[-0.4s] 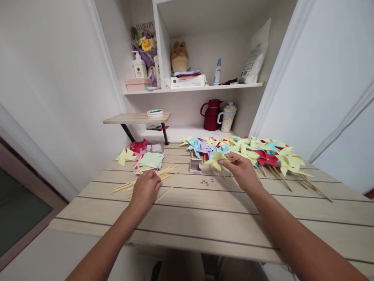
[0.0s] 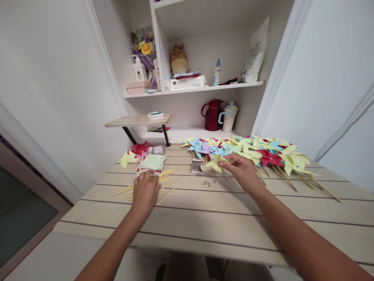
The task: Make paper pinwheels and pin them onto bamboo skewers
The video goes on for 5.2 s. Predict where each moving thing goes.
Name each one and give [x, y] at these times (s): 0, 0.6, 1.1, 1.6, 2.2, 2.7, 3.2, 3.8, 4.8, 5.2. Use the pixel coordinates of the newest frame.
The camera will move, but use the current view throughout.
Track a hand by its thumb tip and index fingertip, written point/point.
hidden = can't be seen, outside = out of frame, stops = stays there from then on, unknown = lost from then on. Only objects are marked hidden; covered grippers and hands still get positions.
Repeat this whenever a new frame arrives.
yellow paper pinwheel: [214, 163] [214, 164] [213, 165] [212, 166] [215, 159] [229, 151] [229, 152] [209, 174] [216, 173] [220, 175]
bamboo skewer: hidden hidden hidden hidden [177, 173] [224, 174] [227, 174] [201, 164] [212, 164] [214, 166]
left hand: [158, 184]/[159, 181] [155, 186]/[159, 185] [163, 179]/[163, 183] [163, 175]/[163, 180] [170, 173]/[169, 178] [217, 175]/[217, 179] [221, 176]/[226, 178] [202, 164]/[201, 162] [210, 167]/[212, 167] [211, 168]/[215, 169]
right hand: [219, 163]/[222, 163] [218, 165]/[220, 165] [218, 165]/[220, 165] [217, 166]/[219, 167] [221, 159]/[222, 159] [233, 149]/[233, 152] [233, 148]/[234, 151] [214, 172]/[210, 172] [223, 168]/[220, 168] [229, 170]/[225, 170]

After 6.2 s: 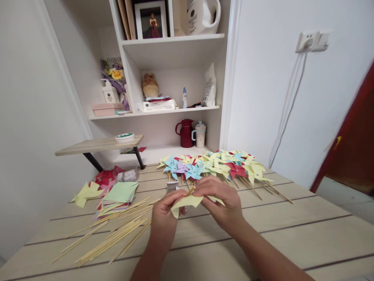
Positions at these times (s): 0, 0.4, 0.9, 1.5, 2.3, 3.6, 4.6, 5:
left hand: [186, 200]/[187, 196] [186, 202]/[187, 196] [185, 200]/[186, 195] [185, 200]/[186, 196] [185, 201]/[188, 196] [184, 202]/[187, 197] [181, 205]/[186, 197] [175, 206]/[186, 196]

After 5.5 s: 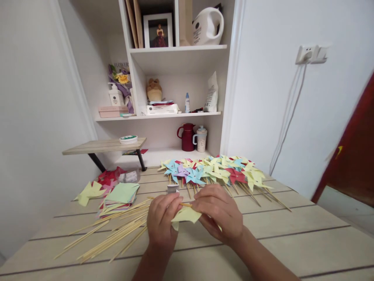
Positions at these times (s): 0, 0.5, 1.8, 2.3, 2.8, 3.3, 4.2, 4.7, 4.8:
yellow paper pinwheel: [188, 214] [187, 195] [185, 186] [164, 181] [158, 182] [176, 157] [247, 174] [223, 168] [223, 169]
bamboo skewer: [186, 204] hidden hidden [170, 212] [167, 208] [182, 182] [258, 197] [235, 193] [233, 193]
left hand: [176, 207]/[183, 200] [179, 202]/[186, 198] [184, 196]/[188, 207] [170, 190]/[170, 192] [163, 190]/[165, 190] [173, 189]/[171, 183] [156, 197]/[159, 194] stops
right hand: [198, 211]/[192, 210] [194, 193]/[195, 193] [196, 184]/[196, 170] [182, 201]/[184, 207] [173, 226]/[173, 217] [180, 198]/[184, 194] [259, 209]/[261, 208] [238, 207]/[243, 208] [234, 207]/[240, 208]

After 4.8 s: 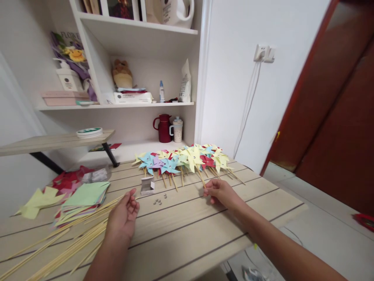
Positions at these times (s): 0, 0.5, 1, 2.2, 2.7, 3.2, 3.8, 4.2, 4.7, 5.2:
yellow paper pinwheel: [193, 158] [177, 159] [190, 159] [188, 156] [149, 153] [150, 166] [148, 170] stops
bamboo skewer: [202, 179] [183, 180] [197, 182] [196, 182] [153, 174] [150, 181] [146, 187] stops
small open cardboard pin box: [148, 185] [148, 185] [147, 186] [200, 188] stops
left hand: [131, 195]/[134, 191] [135, 189]/[138, 186] [144, 195]/[147, 194] [178, 194]/[182, 195] [153, 217]/[158, 215] [151, 216]/[155, 217] [139, 210]/[144, 208] [137, 210]/[141, 204] [144, 208]/[145, 198] [144, 208]/[148, 198]
right hand: [203, 190]/[207, 191] [184, 193]/[188, 193] [199, 197]/[203, 197] [198, 198]/[202, 198] [152, 183]/[156, 181] [148, 189]/[151, 187] [156, 185]/[156, 186] [170, 181]/[169, 183] [165, 186]/[163, 188] [158, 200]/[156, 204]

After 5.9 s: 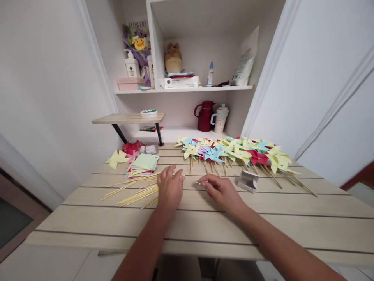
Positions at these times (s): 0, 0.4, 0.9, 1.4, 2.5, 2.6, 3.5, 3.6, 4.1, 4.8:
light green slit paper square: [145, 162] [145, 162] [147, 161] [150, 160] [149, 161] [150, 161] [191, 152] [203, 163] [218, 164] [198, 160]
left hand: [181, 178]/[182, 171] [177, 186]/[174, 179] [152, 160]/[160, 154] [153, 166]/[153, 159] [148, 164]/[150, 160] [147, 162]/[149, 163] [188, 166]/[199, 160] [199, 173]/[211, 170] [208, 178]/[215, 164] [170, 155]/[182, 155]
right hand: [203, 183]/[199, 186] [203, 185]/[198, 187] [206, 181]/[200, 183] [206, 181]/[199, 184] [201, 193]/[194, 197] [201, 193]/[194, 197] [222, 162]/[208, 157] [222, 161]/[211, 155] [225, 160]/[225, 149] [206, 154]/[201, 141]

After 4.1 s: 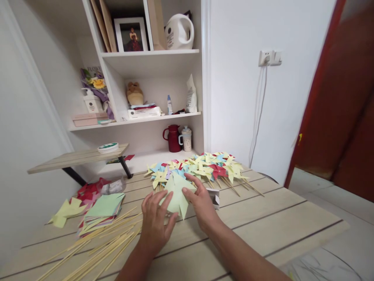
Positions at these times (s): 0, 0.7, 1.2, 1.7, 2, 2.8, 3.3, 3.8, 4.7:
light green slit paper square: [178, 194] [160, 193] [166, 202] [162, 195] [163, 194] [176, 178] [169, 188] [168, 188] [162, 186]
left hand: [173, 211]/[174, 195] [131, 195]/[148, 189] [159, 197]/[164, 192] [154, 194]/[160, 189] [154, 194]/[159, 186] [154, 177]/[170, 170] [165, 183]/[170, 176] [164, 183]/[168, 177] [155, 181]/[163, 174]
right hand: [183, 188]/[185, 174] [168, 185]/[163, 171] [171, 192]/[164, 182] [164, 190]/[165, 190] [165, 189]/[165, 188] [179, 174]/[178, 172] [171, 184]/[171, 182] [174, 179]/[178, 182] [177, 192]/[167, 185]

